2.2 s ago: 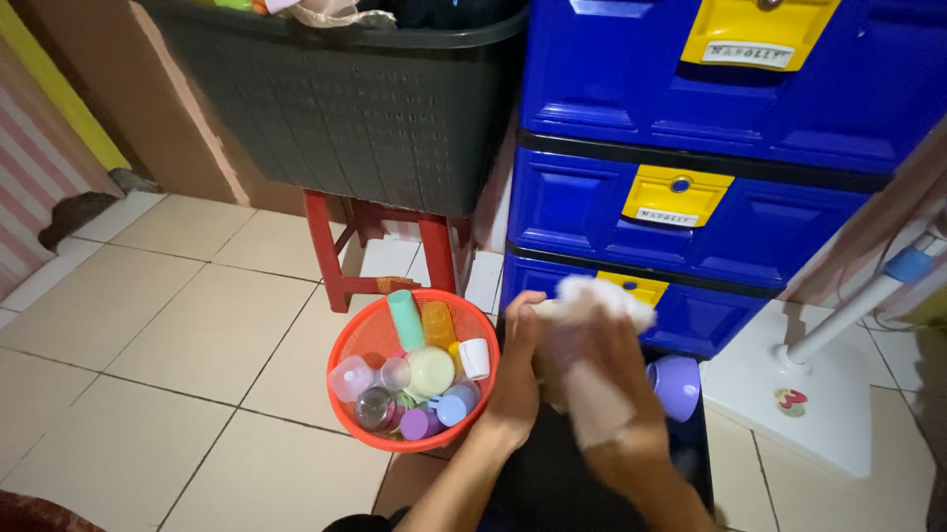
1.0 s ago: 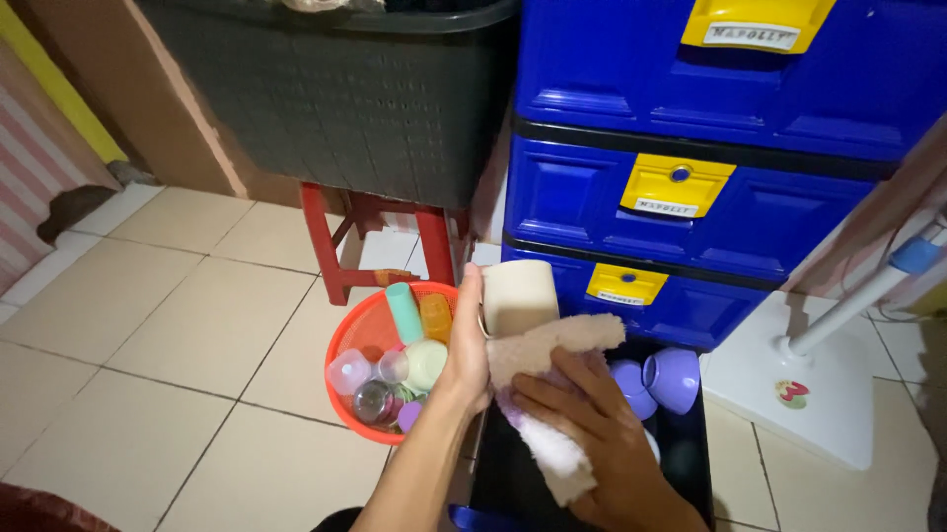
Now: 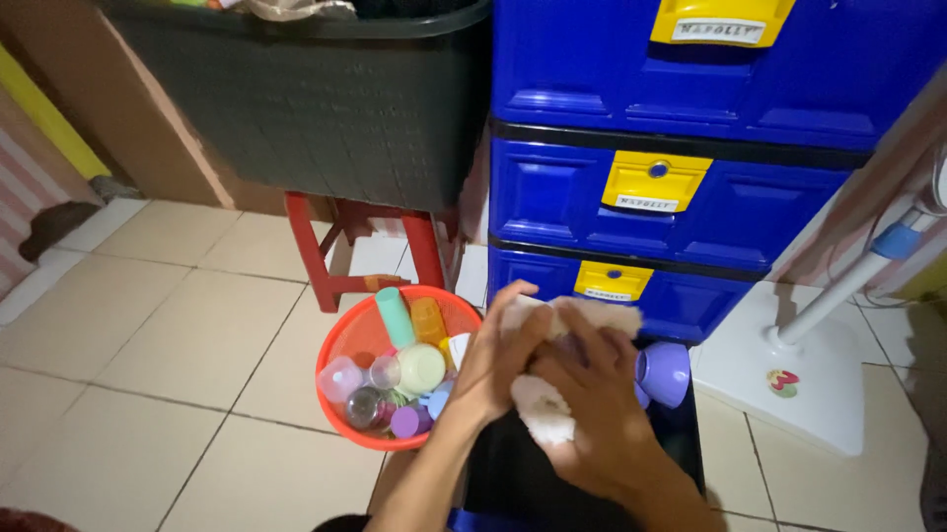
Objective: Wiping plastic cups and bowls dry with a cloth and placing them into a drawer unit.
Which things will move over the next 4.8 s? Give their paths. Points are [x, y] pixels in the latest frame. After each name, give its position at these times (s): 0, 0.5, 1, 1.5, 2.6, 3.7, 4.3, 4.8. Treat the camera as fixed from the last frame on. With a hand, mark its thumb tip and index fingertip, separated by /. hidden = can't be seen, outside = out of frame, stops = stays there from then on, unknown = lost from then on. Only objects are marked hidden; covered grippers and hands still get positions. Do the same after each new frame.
beige plastic mug: [525, 325] [532, 317] [536, 330] [540, 344] [508, 309] [545, 300] [540, 318] [530, 315]
white and purple striped cloth: [562, 362] [564, 359] [567, 342] [599, 341] [556, 373] [633, 354] [607, 317] [597, 320]
left hand: [543, 313]/[537, 290] [517, 297]/[530, 293] [504, 307]/[546, 323] [482, 297]/[542, 301] [455, 290]/[483, 278] [569, 331]/[533, 314] [516, 302]/[540, 312] [506, 297]/[539, 305]
right hand: [535, 415]/[526, 361] [542, 412]/[532, 357] [563, 374]/[559, 345] [586, 365]/[578, 343] [547, 394]/[552, 336] [649, 320]/[642, 310] [604, 371]/[593, 316] [592, 384]/[590, 325]

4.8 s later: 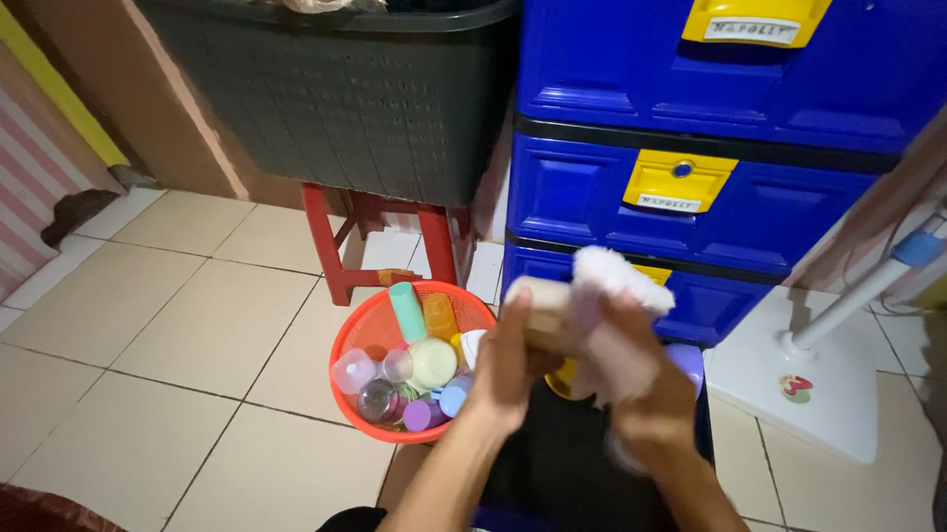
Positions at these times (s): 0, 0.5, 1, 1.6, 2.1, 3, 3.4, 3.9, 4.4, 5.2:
beige plastic mug: [545, 315] [552, 310] [556, 315] [540, 313] [563, 322] [550, 339] [572, 345] [549, 323] [564, 359] [550, 317]
white and purple striped cloth: [611, 321] [618, 321] [622, 314] [594, 350] [634, 319] [603, 362] [627, 366] [598, 353] [627, 348] [580, 373]
left hand: [522, 296]/[553, 305] [496, 295]/[545, 300] [520, 306]/[554, 311] [488, 303]/[548, 307] [567, 336]/[567, 331] [538, 299]/[544, 274] [566, 324]/[559, 287] [575, 333]/[530, 283] [566, 330]/[547, 292] [541, 305]/[527, 291]
right hand: [605, 384]/[605, 325] [618, 355]/[612, 318] [622, 341]/[612, 333] [595, 371]/[591, 337] [628, 349]/[614, 304] [581, 426]/[566, 396] [617, 385]/[612, 324] [591, 382]/[587, 352] [615, 372]/[618, 329] [567, 388]/[560, 364]

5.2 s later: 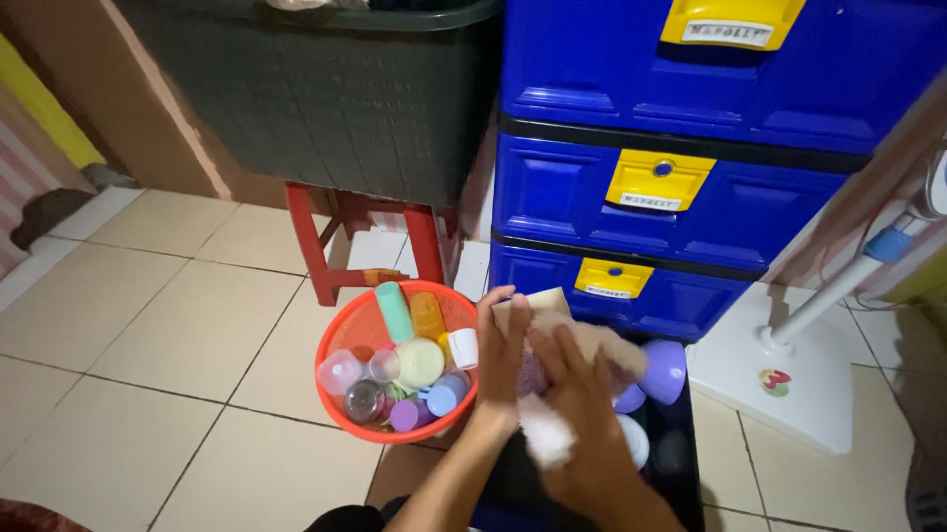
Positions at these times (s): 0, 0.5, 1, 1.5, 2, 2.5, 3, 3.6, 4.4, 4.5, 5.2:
beige plastic mug: [536, 318] [540, 324] [536, 319] [532, 317] [529, 316] [525, 314] [488, 311] [496, 310] [524, 410] [522, 409] [526, 389]
white and purple striped cloth: [565, 372] [565, 368] [555, 366] [559, 345] [562, 351] [554, 369] [564, 399] [483, 487] [491, 505] stops
left hand: [526, 307]/[512, 293] [524, 313]/[527, 291] [512, 309]/[528, 307] [503, 305]/[535, 306] [505, 307]/[544, 310] [489, 316]/[511, 308] [435, 283]/[495, 273] [485, 300]/[457, 279] [503, 372]/[497, 375] [507, 375]/[499, 380] [512, 379]/[506, 384]
right hand: [553, 388]/[545, 365] [541, 400]/[541, 354] [533, 396]/[530, 357] [556, 383]/[549, 333] [543, 390]/[559, 329] [541, 393]/[549, 345] [556, 405]/[556, 355] [512, 466]/[514, 452] [527, 443]/[530, 395] [525, 439]/[521, 399] [523, 422]/[518, 385]

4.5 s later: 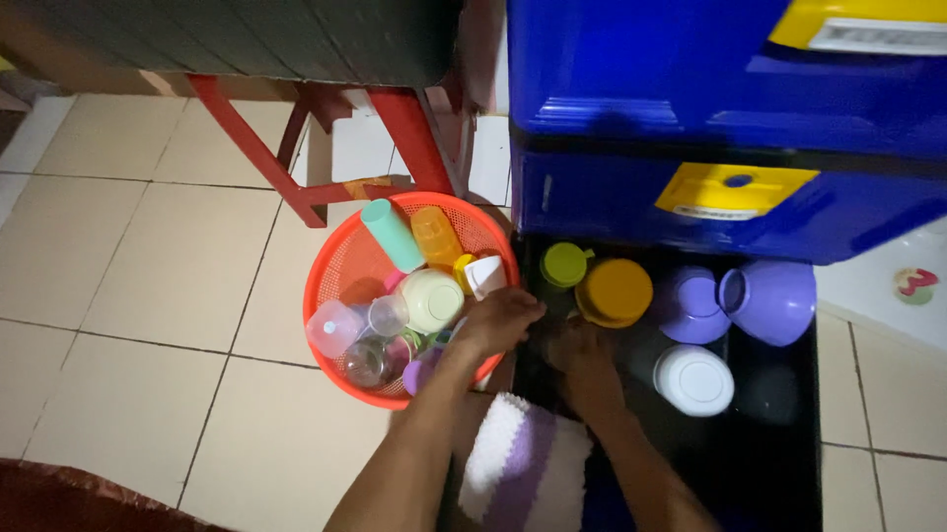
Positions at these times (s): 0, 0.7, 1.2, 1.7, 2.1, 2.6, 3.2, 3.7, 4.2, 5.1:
beige plastic mug: [564, 347] [568, 322] [556, 320] stops
lavender plastic mug: hidden hidden hidden hidden hidden hidden hidden hidden [386, 324] [384, 304]
translucent pinkish plastic container: [333, 328] [333, 328] [333, 328] [333, 328] [333, 328] [333, 328] [344, 328] [348, 322] [360, 288] hidden
left hand: [543, 306]/[534, 308] [551, 311]/[542, 313] [519, 293]/[523, 294] [479, 290]/[489, 282] [398, 277]/[409, 279] [423, 304]/[422, 304] [349, 323]/[349, 318] [370, 340]/[357, 329] [379, 347]/[377, 333] [344, 325]/[364, 337]
right hand: [568, 370]/[562, 326] [565, 351]/[557, 309] [567, 343]/[575, 289] [585, 340]/[565, 306] [569, 333]/[560, 296] [479, 357]/[473, 333] [451, 349]/[449, 325] [415, 357]/[409, 328] [405, 327]/[395, 307] [378, 327]/[381, 274]

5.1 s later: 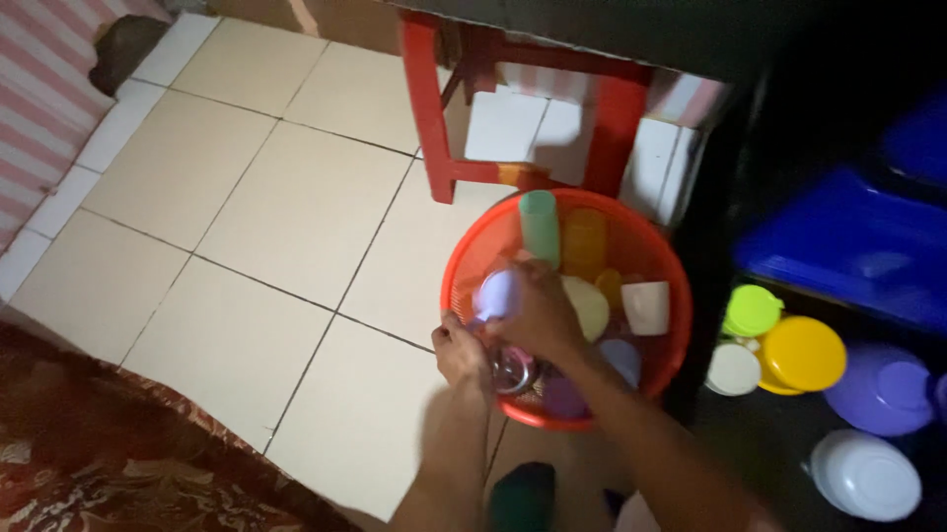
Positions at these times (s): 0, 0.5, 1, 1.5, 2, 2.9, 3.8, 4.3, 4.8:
white and purple striped cloth: [636, 514] [636, 514] outside hidden hidden hidden hidden hidden hidden
lavender plastic mug: [497, 297] [597, 237] [876, 279] outside outside hidden outside [946, 314] [926, 323]
left hand: [446, 309]/[457, 324] [591, 227]/[575, 207] [868, 250]/[846, 206] outside outside outside [937, 282]/outside [860, 277]/outside [850, 291]/outside
right hand: [494, 323]/[508, 265] [650, 386]/[647, 322] [860, 413]/[830, 382] outside outside outside outside outside outside

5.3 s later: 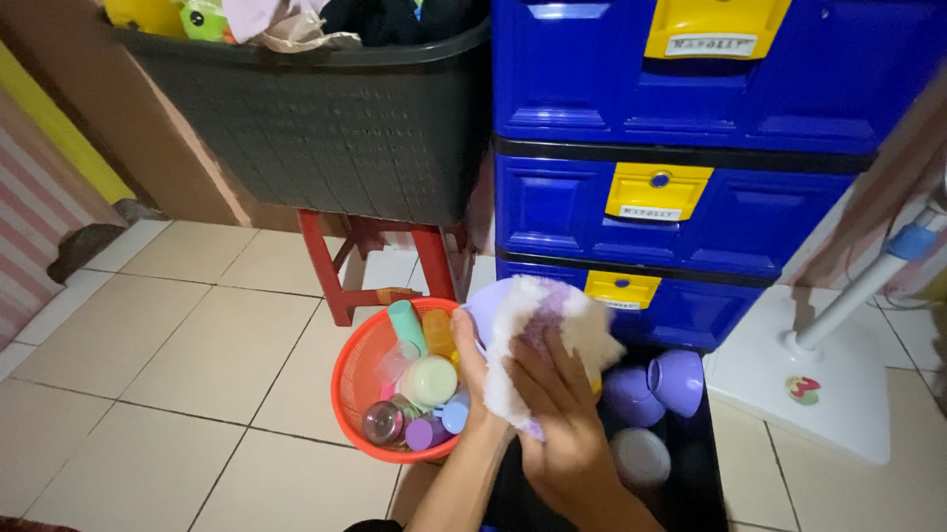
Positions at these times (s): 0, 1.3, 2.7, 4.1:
white and purple striped cloth: [547, 340] [580, 342] [594, 325] [568, 338]
lavender plastic mug: [494, 313] [514, 317] [506, 341] [525, 340]
left hand: [453, 316]/[491, 301] [542, 332]/[482, 294] [506, 304]/[525, 311] [503, 323]/[515, 308]
right hand: [533, 394]/[532, 350] [576, 361]/[586, 318] [594, 388]/[564, 341] [536, 388]/[568, 318]

